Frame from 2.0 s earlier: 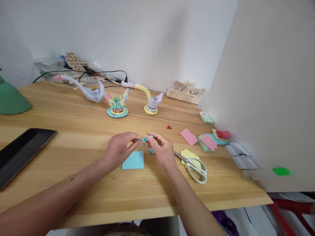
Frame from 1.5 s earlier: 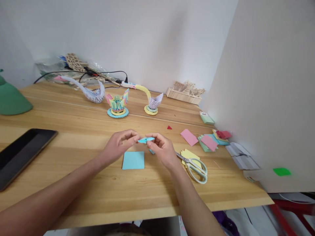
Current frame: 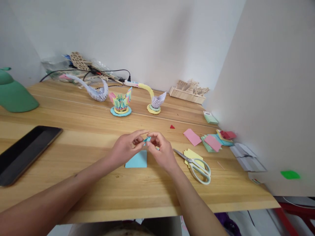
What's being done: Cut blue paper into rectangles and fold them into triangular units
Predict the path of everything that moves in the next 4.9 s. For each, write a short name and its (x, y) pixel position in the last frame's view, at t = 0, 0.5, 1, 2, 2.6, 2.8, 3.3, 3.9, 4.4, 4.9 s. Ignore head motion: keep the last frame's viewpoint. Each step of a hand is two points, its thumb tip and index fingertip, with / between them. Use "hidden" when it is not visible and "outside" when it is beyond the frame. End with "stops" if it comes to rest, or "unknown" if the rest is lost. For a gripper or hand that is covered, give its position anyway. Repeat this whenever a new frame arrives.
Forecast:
small folded blue paper: (147, 140) (155, 136) (150, 138) stops
left hand: (144, 143)/(150, 133) (149, 142)/(146, 142) (147, 138)/(143, 141) stops
right hand: (148, 143)/(147, 137) (154, 137)/(157, 133) (147, 139)/(148, 135) (150, 139)/(149, 132) stops

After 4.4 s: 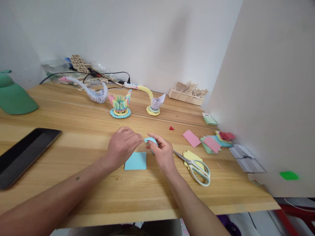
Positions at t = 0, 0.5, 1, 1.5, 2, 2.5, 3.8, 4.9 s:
right hand: (148, 141)/(148, 133) (148, 141)/(147, 133) (148, 141)/(147, 134) (147, 143)/(145, 136) (148, 142)/(147, 136) (149, 143)/(147, 137) (144, 148)/(144, 136) (151, 140)/(148, 143)

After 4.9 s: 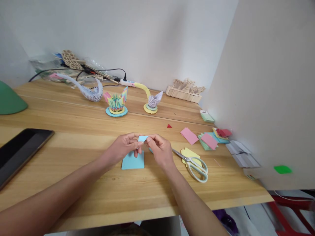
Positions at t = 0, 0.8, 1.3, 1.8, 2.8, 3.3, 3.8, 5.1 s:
left hand: (144, 143)/(144, 142) (141, 138)/(139, 145) (142, 141)/(143, 142) (144, 140)/(141, 142) (141, 140)/(143, 134) (141, 140)/(144, 132) (142, 142)/(147, 136) (142, 140)/(141, 135)

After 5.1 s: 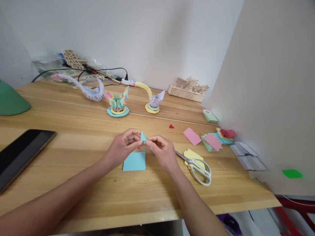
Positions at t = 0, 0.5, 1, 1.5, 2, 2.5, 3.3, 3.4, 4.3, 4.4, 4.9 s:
left hand: (144, 142)/(142, 137) (144, 142)/(142, 131) (143, 140)/(143, 130) (142, 142)/(144, 133) (143, 140)/(143, 131) (143, 140)/(142, 131) (142, 138)/(142, 134) (141, 139)/(142, 135) (142, 141)/(142, 131) (142, 141)/(143, 131) (143, 142)/(144, 142)

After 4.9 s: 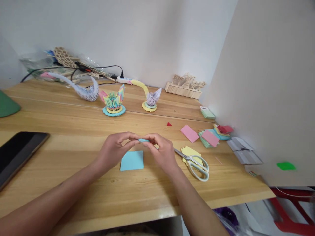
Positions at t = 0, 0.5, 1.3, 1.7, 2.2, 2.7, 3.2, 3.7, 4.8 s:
left hand: (139, 142)/(141, 141) (139, 142)/(138, 140) (140, 143)/(140, 141) (141, 141)/(141, 142) (140, 141)/(142, 143) (140, 140)/(145, 139) (142, 142)/(142, 136) (142, 142)/(140, 138) (143, 148)/(144, 153)
right hand: (144, 142)/(142, 140) (145, 141)/(147, 136) (146, 140)/(148, 140) (146, 140)/(147, 137) (144, 142)/(141, 137) (146, 141)/(143, 138) (145, 141)/(142, 141) (144, 143)/(144, 138) (143, 144)/(145, 148)

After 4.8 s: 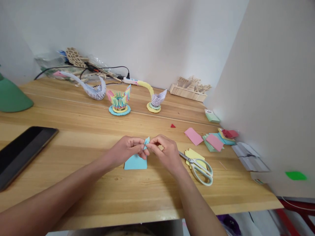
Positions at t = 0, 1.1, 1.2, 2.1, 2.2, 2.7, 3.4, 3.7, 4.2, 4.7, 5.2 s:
left hand: (148, 147)/(149, 153) (148, 147)/(149, 149) (148, 145)/(149, 146) (144, 143)/(144, 151) (144, 141)/(144, 151) (147, 145)/(147, 147) (146, 144)/(148, 147) (147, 145)/(146, 152) (144, 142)/(144, 146) (143, 141)/(142, 146) (144, 142)/(145, 144)
right hand: (148, 144)/(150, 148) (150, 143)/(152, 143) (151, 141)/(154, 142) (153, 141)/(153, 144) (154, 139)/(153, 144) (150, 143)/(150, 139) (152, 141)/(151, 143) (151, 142)/(149, 145) (152, 141)/(148, 143) stops

